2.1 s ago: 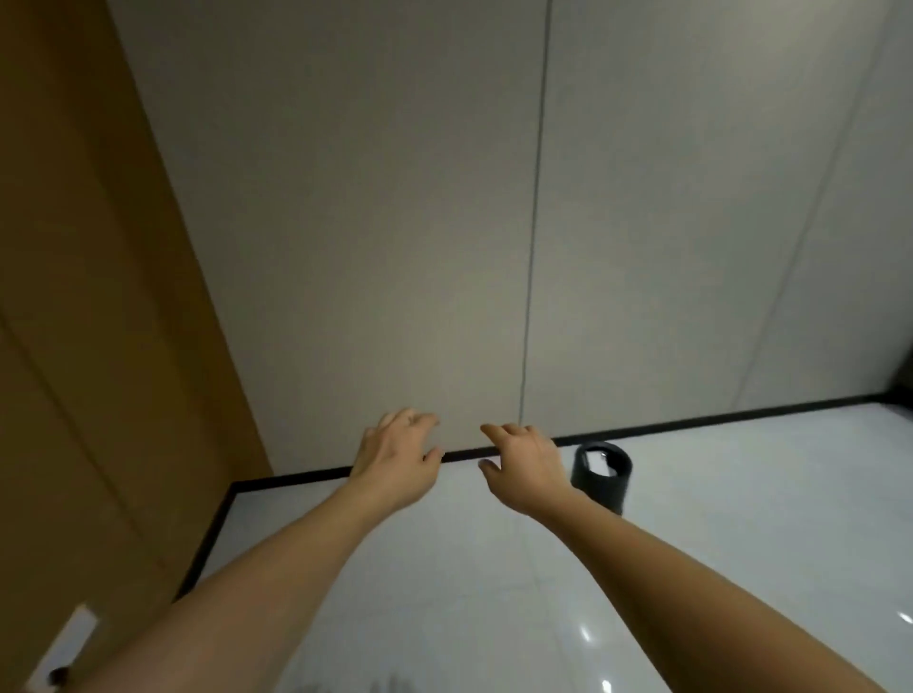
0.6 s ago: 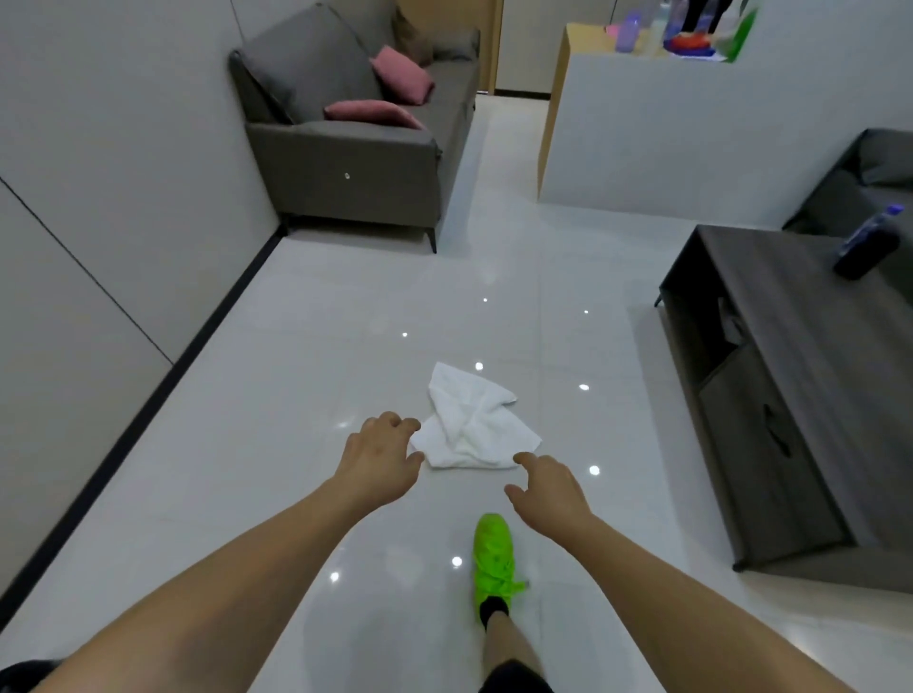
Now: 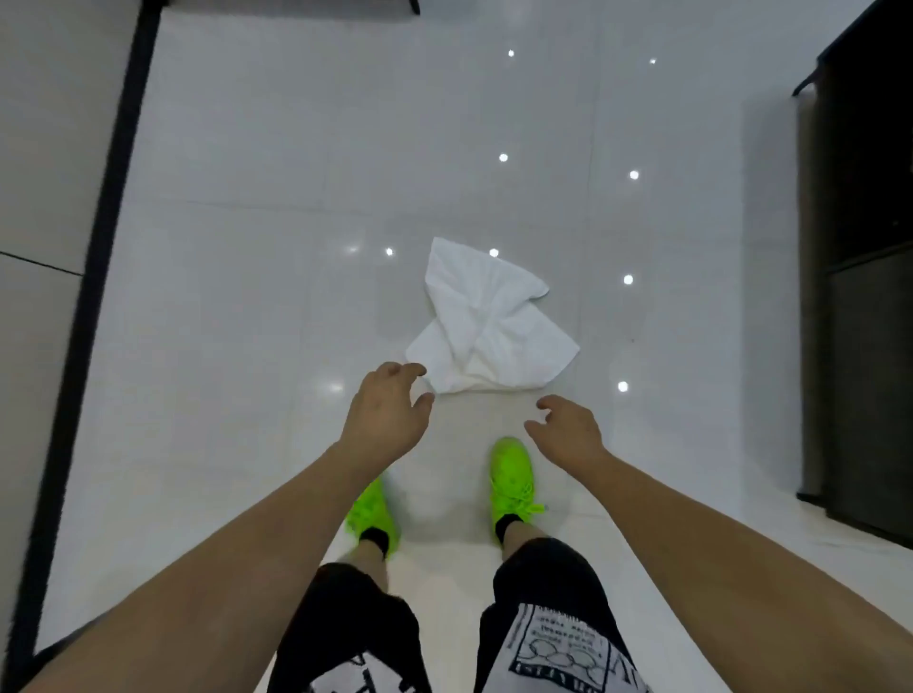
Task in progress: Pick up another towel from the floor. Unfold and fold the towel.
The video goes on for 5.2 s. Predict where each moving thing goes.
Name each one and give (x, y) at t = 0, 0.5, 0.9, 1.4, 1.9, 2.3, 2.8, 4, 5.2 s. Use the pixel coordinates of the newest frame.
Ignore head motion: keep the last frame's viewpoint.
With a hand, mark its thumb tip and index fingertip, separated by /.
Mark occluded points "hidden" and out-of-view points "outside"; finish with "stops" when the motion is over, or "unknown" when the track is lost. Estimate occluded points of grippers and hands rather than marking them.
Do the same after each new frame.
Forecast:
white towel: (482, 303) (482, 303) (481, 313) (557, 332) outside hidden hidden hidden hidden
left hand: (425, 392)/(416, 367) (442, 374)/(440, 365) (449, 373)/(448, 365) (541, 292)/(554, 254) unknown
right hand: (524, 423)/(537, 404) (508, 371)/(524, 373) (511, 367)/(513, 368) (600, 270)/(591, 260) outside unknown

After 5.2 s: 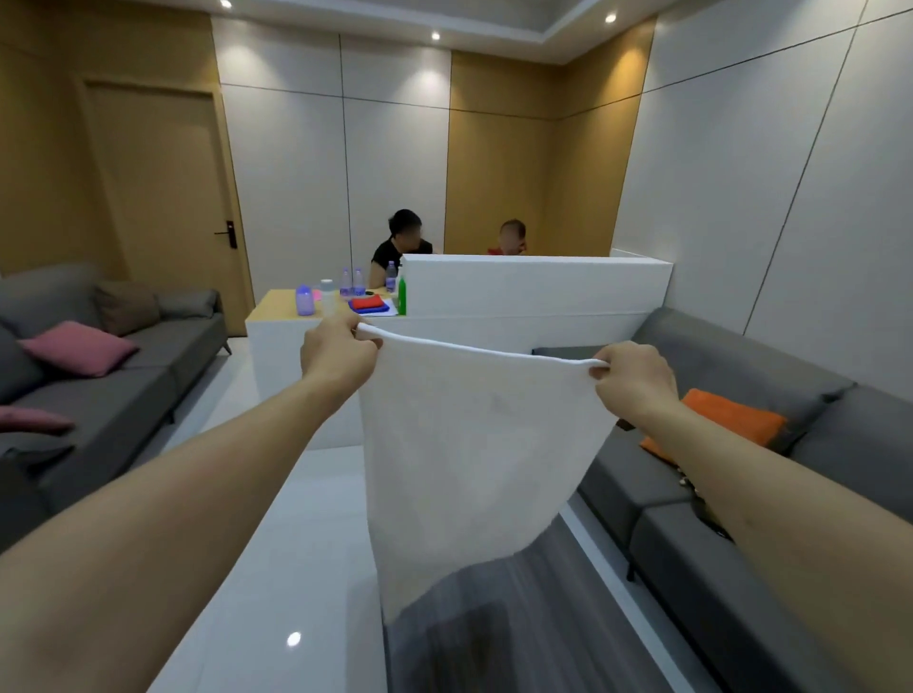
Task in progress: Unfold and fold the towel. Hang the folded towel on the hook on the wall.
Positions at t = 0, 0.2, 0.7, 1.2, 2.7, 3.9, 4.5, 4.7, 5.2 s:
white towel: (471, 450) (450, 411) (491, 422) (561, 580) outside outside outside hidden hidden
left hand: (369, 335)/(373, 332) (373, 309)/(377, 307) (386, 400)/(401, 397) (450, 650)/(464, 643) outside outside unknown
right hand: (603, 367)/(595, 378) (564, 336)/(560, 339) (589, 407)/(582, 409) (685, 619)/(663, 608) outside outside outside unknown

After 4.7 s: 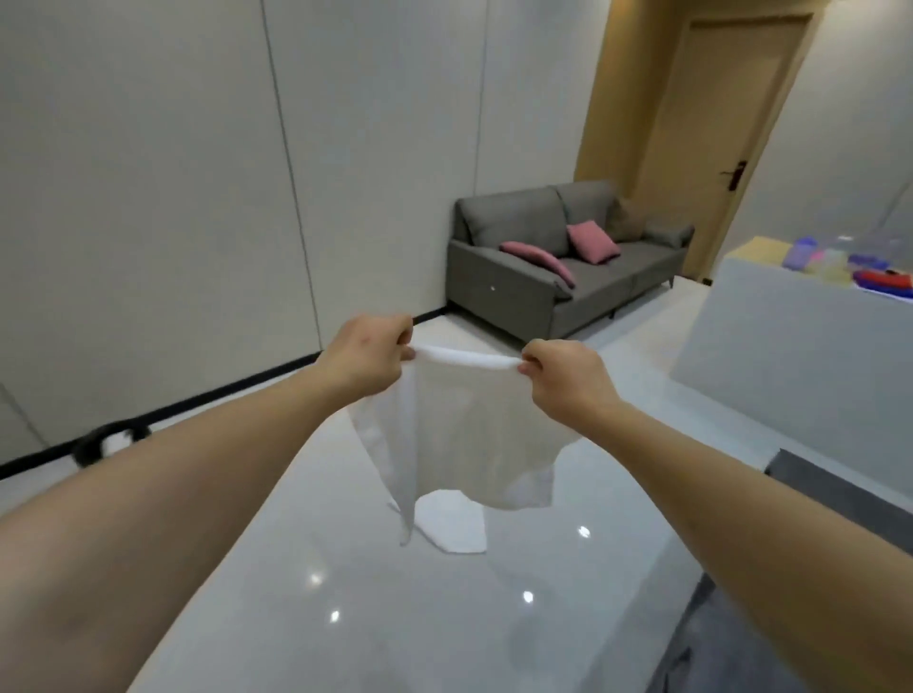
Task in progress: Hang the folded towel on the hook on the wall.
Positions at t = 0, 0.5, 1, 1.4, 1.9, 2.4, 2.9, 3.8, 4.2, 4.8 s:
white towel: (468, 426) (19, 337) outside hidden hidden hidden hidden hidden hidden hidden
left hand: (404, 346)/(394, 347) outside outside unknown
right hand: (524, 357)/(527, 362) (86, 235)/(91, 241) outside unknown

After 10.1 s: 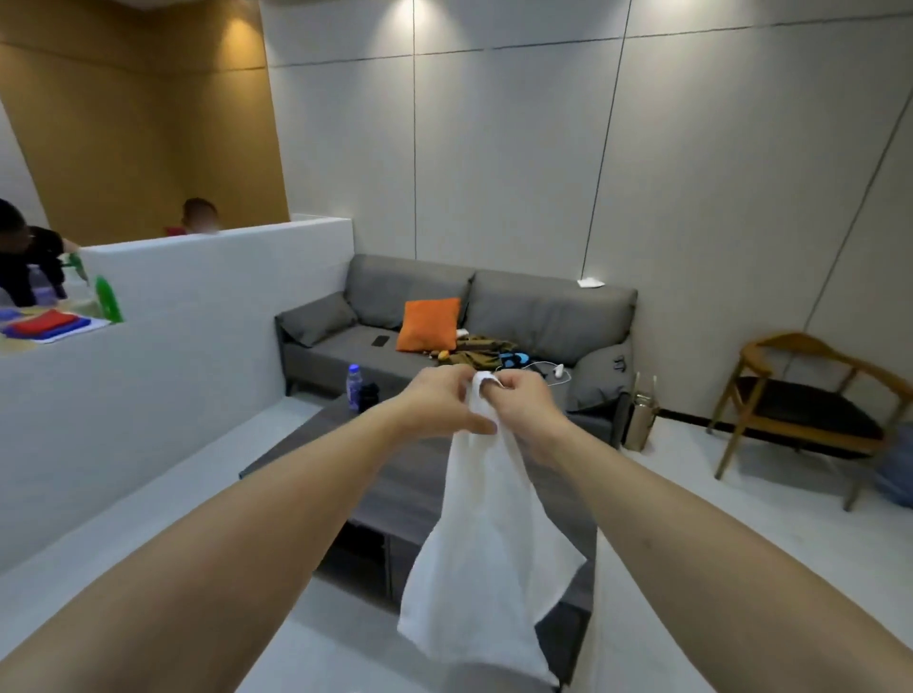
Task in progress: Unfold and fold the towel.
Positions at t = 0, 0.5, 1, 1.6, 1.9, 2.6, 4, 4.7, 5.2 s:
white towel: (485, 543) (540, 460) (633, 430) (587, 390) (535, 372) (485, 368) (455, 382) (578, 483) (544, 490)
left hand: (495, 424)/(480, 393) (557, 319)/(572, 329) (628, 351)/(631, 355) (584, 293)/(585, 297) (536, 274)/(538, 279) (467, 289)/(465, 295) (459, 371)/(458, 374) (581, 483)/(579, 489) (503, 477)/(505, 483)
right hand: (482, 382)/(482, 400) (584, 417)/(595, 418) (641, 353)/(659, 356) (574, 289)/(577, 293) (549, 319)/(542, 314) (519, 286)/(527, 289) (506, 338)/(501, 341) (601, 424)/(605, 427) (531, 420)/(531, 424)

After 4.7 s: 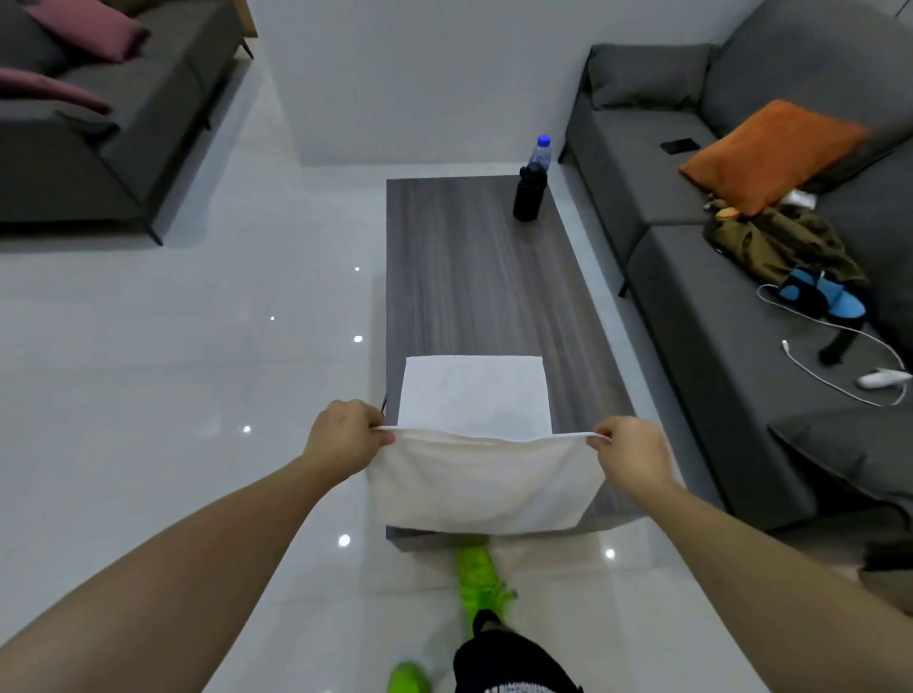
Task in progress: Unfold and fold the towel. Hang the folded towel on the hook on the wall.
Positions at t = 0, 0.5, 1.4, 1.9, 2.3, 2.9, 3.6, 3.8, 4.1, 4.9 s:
white towel: (481, 450) (485, 402) (477, 417) (432, 434) outside hidden hidden hidden hidden hidden
left hand: (388, 431)/(385, 434) (405, 345)/(406, 354) (419, 503)/(425, 499) (341, 432)/(351, 425) outside unknown
right hand: (597, 439)/(593, 449) (565, 343)/(561, 348) (533, 512)/(524, 504) (484, 423)/(481, 416) (11, 319)/(10, 318) unknown

